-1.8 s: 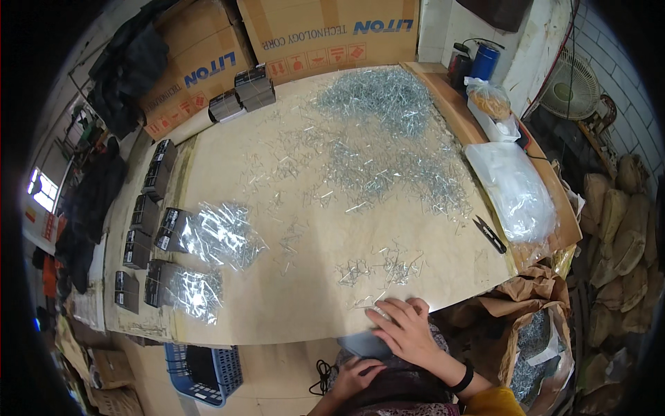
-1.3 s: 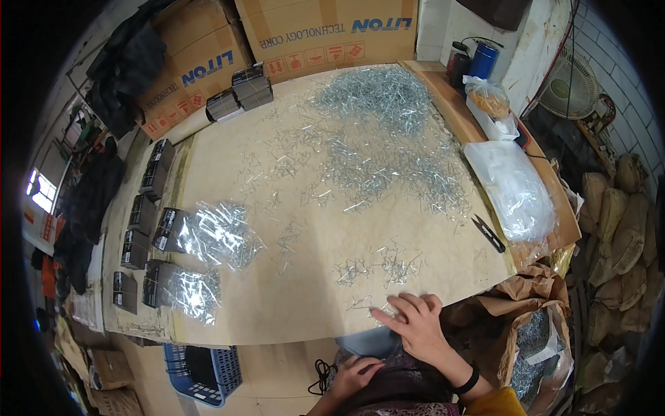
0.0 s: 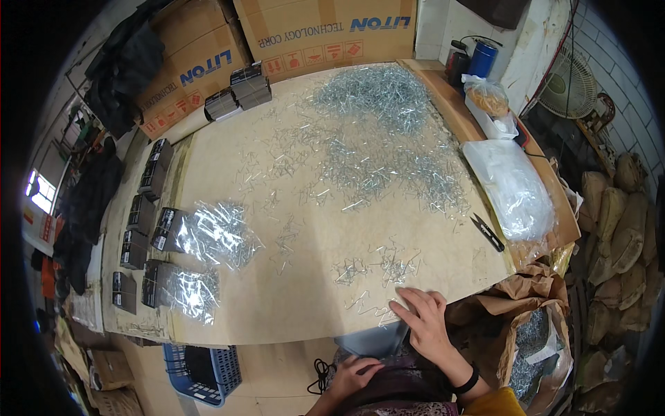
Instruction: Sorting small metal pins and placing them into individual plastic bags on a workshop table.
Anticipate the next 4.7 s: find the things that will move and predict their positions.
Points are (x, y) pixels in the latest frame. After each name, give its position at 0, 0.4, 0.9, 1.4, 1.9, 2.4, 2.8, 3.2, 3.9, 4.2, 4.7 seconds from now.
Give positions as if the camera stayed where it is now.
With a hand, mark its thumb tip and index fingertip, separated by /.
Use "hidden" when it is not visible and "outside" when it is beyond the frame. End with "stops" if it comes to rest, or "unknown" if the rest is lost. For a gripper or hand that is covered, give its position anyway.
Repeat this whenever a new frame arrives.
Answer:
right hand: (413, 319)/(396, 303) (396, 329)/(376, 314) (402, 309)/(395, 292) (403, 312)/(396, 296) (398, 320)/(394, 308) (391, 318)/(384, 304) (401, 308)/(398, 289) (367, 329)/(362, 310) (375, 354)/(368, 336) (377, 336)/(373, 317) (364, 342)/(357, 320)

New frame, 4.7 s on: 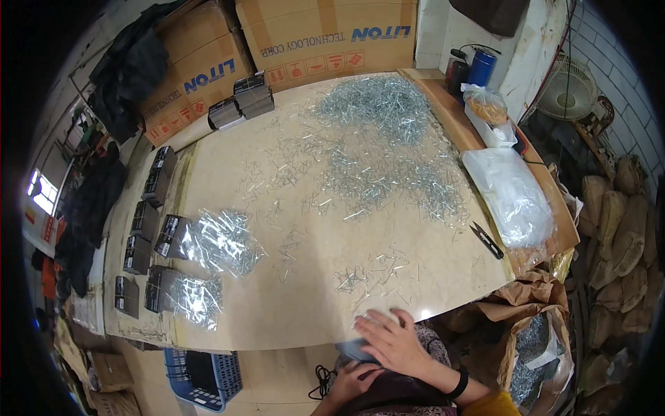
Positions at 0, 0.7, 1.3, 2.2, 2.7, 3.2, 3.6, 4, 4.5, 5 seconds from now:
small bunch of metal pins: (374, 283) (374, 287) (372, 289) (373, 288) (364, 292) (373, 292) (369, 291) (359, 290) stops
right hand: (364, 348)/(358, 327) (378, 339)/(376, 317) (374, 347)/(368, 327) (422, 309)/(409, 285) (386, 321)/(370, 300) (429, 307)/(414, 288) (409, 317)/(393, 297) (399, 349)/(380, 335) (380, 343)/(375, 327) (404, 321)/(385, 300)

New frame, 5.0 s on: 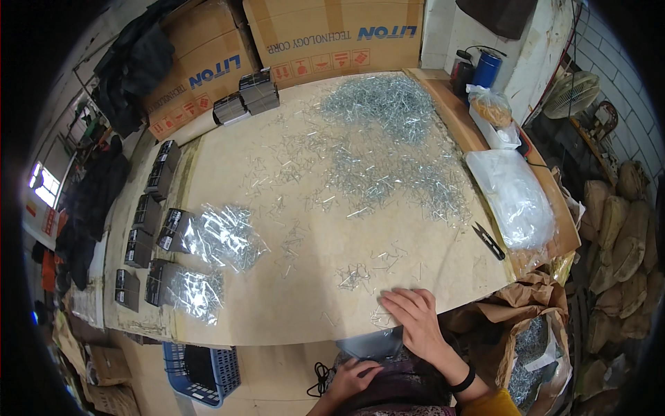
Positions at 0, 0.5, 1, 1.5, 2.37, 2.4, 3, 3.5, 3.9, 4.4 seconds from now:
small bunch of metal pins: (364, 287) (357, 279) (357, 280) (359, 289) (349, 283) (348, 283) (357, 292) (358, 296) (357, 296) (346, 289)
right hand: (404, 319)/(386, 298) (400, 343)/(376, 336) (377, 322)/(375, 297) (411, 312)/(394, 288) (364, 314)/(359, 294) (362, 316)/(358, 297) (407, 319)/(392, 305) (410, 327)/(388, 316) (399, 325)/(380, 310) (378, 333)/(356, 318)

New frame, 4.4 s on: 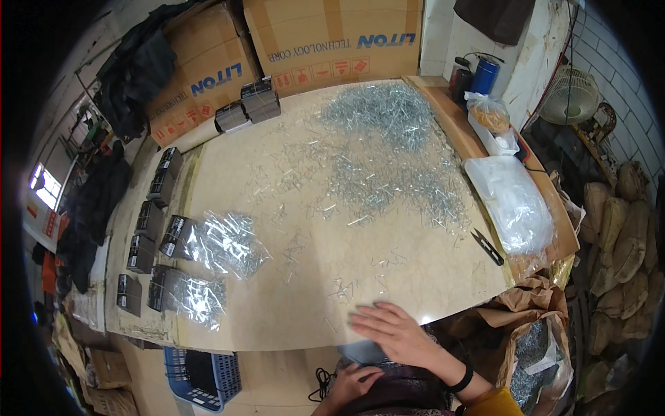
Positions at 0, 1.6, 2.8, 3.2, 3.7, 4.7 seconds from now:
small bunch of metal pins: (348, 295) (364, 296) (389, 363) stops
right hand: (379, 339)/(358, 324) (388, 313)/(373, 301) (418, 316)/(400, 300) (414, 290)/(414, 267) (409, 297)/(392, 280) (417, 313)/(390, 304)

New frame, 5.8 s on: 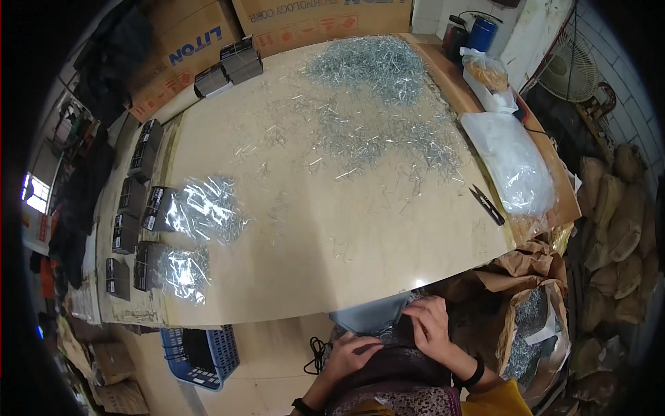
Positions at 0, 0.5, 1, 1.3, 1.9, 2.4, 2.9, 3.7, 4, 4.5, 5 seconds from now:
small bunch of metal pins: (387, 333) (381, 336) (374, 341) (348, 312) (313, 265) (267, 263) (292, 260) (358, 207) (336, 231) (344, 220) (341, 227)
left hand: (378, 348)/(378, 342) (379, 348)/(378, 344) (378, 351)/(376, 325) (361, 317)/(357, 292) (319, 269)/(307, 246) (269, 265)/(256, 257) (298, 263)/(282, 245) (350, 210)/(346, 207) (336, 220)/(331, 231) (316, 217)/(308, 220) (331, 232)/(331, 214)
right hand: (406, 327)/(401, 315) (393, 345)/(385, 333) (401, 341)/(388, 341) (373, 316)/(356, 297) (342, 270)/(328, 240) (286, 268)/(270, 245) (350, 217)/(336, 191) (365, 199)/(371, 200) (359, 208)/(362, 205) (350, 231)/(349, 207) (360, 234)/(354, 219)

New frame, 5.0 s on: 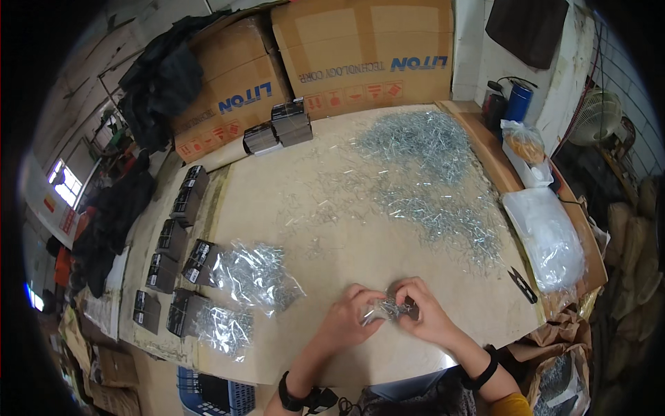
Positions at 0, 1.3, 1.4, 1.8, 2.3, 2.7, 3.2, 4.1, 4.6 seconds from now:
left hand: (375, 312)/(377, 296) (379, 318)/(376, 307) (377, 319)/(375, 306) (370, 312)/(367, 306) (381, 322)/(381, 309) (381, 324)/(380, 309) (371, 313)/(367, 308) (370, 313)/(369, 302) (373, 322)/(370, 316)
right hand: (403, 316)/(399, 302) (395, 311)/(399, 305) (397, 310)/(399, 304) (401, 306)/(405, 300) (400, 323)/(398, 306) (396, 323)/(390, 311) (403, 301)/(401, 294) (408, 305)/(404, 291) (402, 306)/(402, 294)

